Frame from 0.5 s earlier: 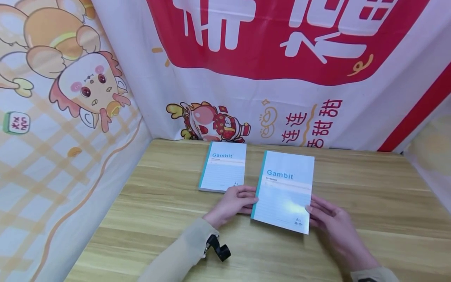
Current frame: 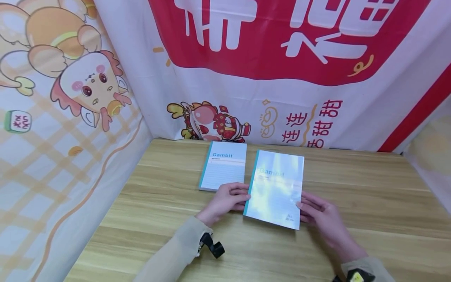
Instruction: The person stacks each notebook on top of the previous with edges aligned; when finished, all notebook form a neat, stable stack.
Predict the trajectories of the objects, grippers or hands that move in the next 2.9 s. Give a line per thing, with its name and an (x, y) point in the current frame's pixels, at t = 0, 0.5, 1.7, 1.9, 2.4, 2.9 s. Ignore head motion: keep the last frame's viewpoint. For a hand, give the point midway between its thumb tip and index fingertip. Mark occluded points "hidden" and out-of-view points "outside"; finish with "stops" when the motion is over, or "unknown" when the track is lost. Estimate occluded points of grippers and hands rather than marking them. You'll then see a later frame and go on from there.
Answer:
light blue Gambit notebook: (276, 188) (272, 190) (252, 170) (246, 166) (233, 161) hidden
left hand: (247, 192) (244, 193) (224, 172) (218, 169) (208, 164) unknown
right hand: (295, 198) (293, 200) (271, 178) (264, 173) (250, 166) unknown

